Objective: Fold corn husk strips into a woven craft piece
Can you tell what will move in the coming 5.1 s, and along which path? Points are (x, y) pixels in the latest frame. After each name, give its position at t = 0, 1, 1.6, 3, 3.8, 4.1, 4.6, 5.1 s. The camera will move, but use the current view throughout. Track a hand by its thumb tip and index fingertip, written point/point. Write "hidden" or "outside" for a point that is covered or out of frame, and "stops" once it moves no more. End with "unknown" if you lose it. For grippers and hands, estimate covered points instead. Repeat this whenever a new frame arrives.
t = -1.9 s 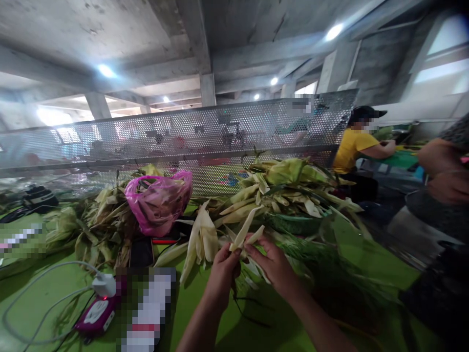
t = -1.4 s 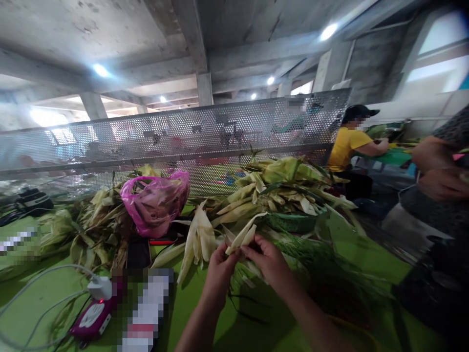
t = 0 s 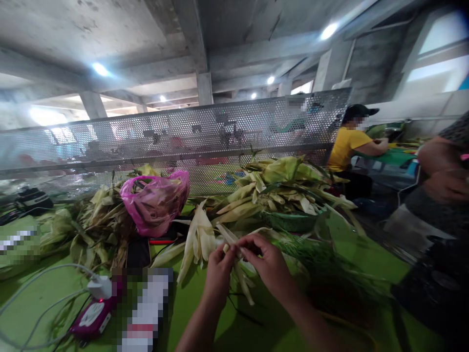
woven corn husk strips: (234, 248) (237, 251) (236, 254) (236, 258) (236, 256) (228, 250) (223, 246) (219, 247)
left hand: (238, 244)/(240, 249) (246, 253)/(247, 257) (246, 257)/(245, 258) (240, 265)/(241, 269) (243, 266)/(245, 270) (232, 247)/(231, 250) (223, 237)/(223, 236) (217, 236)/(217, 243)
right hand: (243, 247)/(240, 246) (243, 248)/(242, 250) (245, 248)/(243, 252) (244, 257)/(237, 260) (245, 258)/(230, 251) (239, 257)/(230, 249) (229, 265)/(225, 263) (237, 280)/(229, 284)

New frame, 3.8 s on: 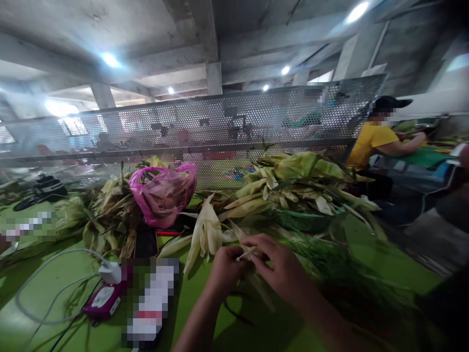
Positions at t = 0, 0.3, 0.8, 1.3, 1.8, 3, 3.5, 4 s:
woven corn husk strips: (245, 252) (237, 246) (232, 241) (228, 242) (234, 243) (247, 248) (257, 255) (244, 250)
left hand: (252, 263)/(254, 267) (242, 243)/(240, 246) (232, 233)/(231, 231) (226, 231)/(226, 238) (231, 233)/(229, 236) (266, 267)/(262, 273) (260, 250)/(267, 267) (236, 233)/(243, 247)
right hand: (255, 255)/(240, 247) (249, 254)/(239, 245) (237, 261)/(232, 258) (245, 277)/(237, 279) (244, 251)/(241, 242) (249, 248)/(249, 248) (263, 234)/(263, 222) (255, 244)/(257, 252)

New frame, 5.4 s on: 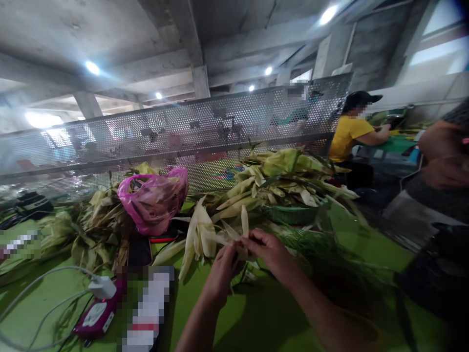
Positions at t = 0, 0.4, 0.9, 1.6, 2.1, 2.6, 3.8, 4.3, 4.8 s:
woven corn husk strips: (243, 243) (247, 249) (250, 252) (232, 245) (232, 239) (238, 242) (242, 249) (241, 245) (245, 245)
left hand: (237, 239)/(244, 247) (250, 249)/(254, 259) (265, 263)/(260, 273) (232, 235)/(235, 240) (232, 237)/(237, 236) (243, 242)/(246, 244) (240, 242)/(248, 255) (234, 237)/(236, 244) (235, 237)/(237, 248)
right hand: (243, 237)/(243, 244) (248, 234)/(252, 230) (242, 245)/(245, 249) (244, 239)/(247, 247) (234, 248)/(241, 260) (244, 236)/(242, 238) (249, 233)/(249, 231) (242, 235)/(244, 242) (248, 231)/(249, 238)

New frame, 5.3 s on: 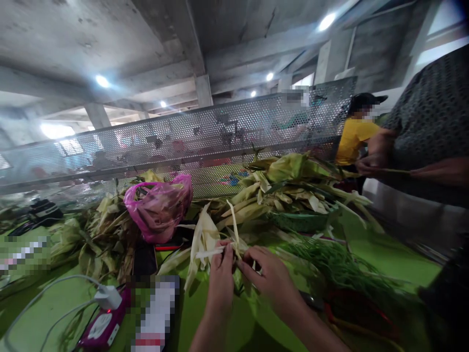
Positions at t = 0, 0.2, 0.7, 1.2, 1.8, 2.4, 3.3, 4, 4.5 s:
left hand: (232, 244)/(233, 244) (244, 250)/(244, 251) (233, 245)/(232, 251) (235, 246)/(238, 251) (240, 250)/(240, 256) (243, 252)/(244, 252) (248, 256)/(244, 259) (254, 260)/(251, 261) (244, 251)/(246, 256)
right hand: (242, 257)/(248, 268) (244, 259)/(245, 265) (243, 263)/(251, 272) (244, 253)/(245, 259) (255, 244)/(253, 241) (244, 252)/(245, 255) (248, 250)/(251, 257) (249, 252)/(248, 255) (248, 248)/(248, 248)

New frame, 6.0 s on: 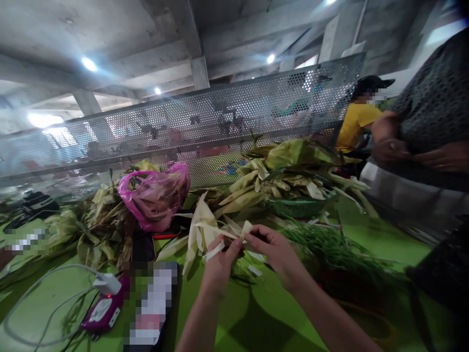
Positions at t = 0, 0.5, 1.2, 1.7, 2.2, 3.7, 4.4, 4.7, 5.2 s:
left hand: (242, 238)/(241, 243) (244, 241)/(241, 250) (240, 236)/(241, 241) (231, 234)/(234, 238) (247, 240)/(247, 239) (244, 240)/(240, 245) (242, 243)/(245, 248) (232, 232)/(231, 241) (241, 240)/(238, 238)
right hand: (245, 235)/(245, 239) (246, 236)/(248, 238) (249, 231)/(249, 234) (239, 239)/(239, 241) (244, 231)/(247, 241) (244, 235)/(246, 240) (235, 260)/(226, 259) (239, 262)/(233, 264) (252, 234)/(254, 233)

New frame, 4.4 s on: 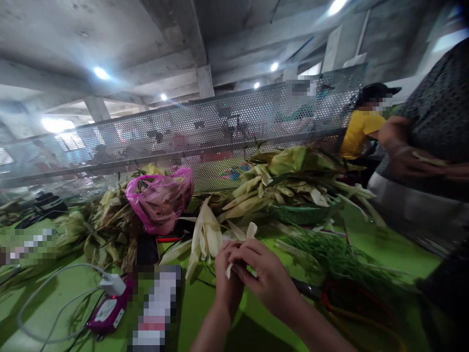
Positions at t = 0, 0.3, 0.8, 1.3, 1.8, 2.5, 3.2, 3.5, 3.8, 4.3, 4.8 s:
woven corn husk strips: (239, 243) (235, 243) (244, 242) (238, 245) (242, 243) (234, 241) (244, 244) (244, 241) (251, 251) (243, 249) (242, 250)
left hand: (244, 248)/(247, 254) (235, 237)/(233, 245) (244, 245)/(240, 243) (236, 240)/(234, 243) (249, 244)/(249, 239) (236, 239)/(235, 245) unknown
right hand: (237, 265)/(228, 264) (241, 266)/(235, 269) (255, 239)/(256, 238) (245, 253)/(243, 249) (249, 241)/(249, 240) (244, 240)/(243, 243) (245, 249)/(246, 248) (248, 240)/(250, 245) (254, 233)/(249, 234) (252, 249)/(248, 251) (248, 254)/(242, 256)

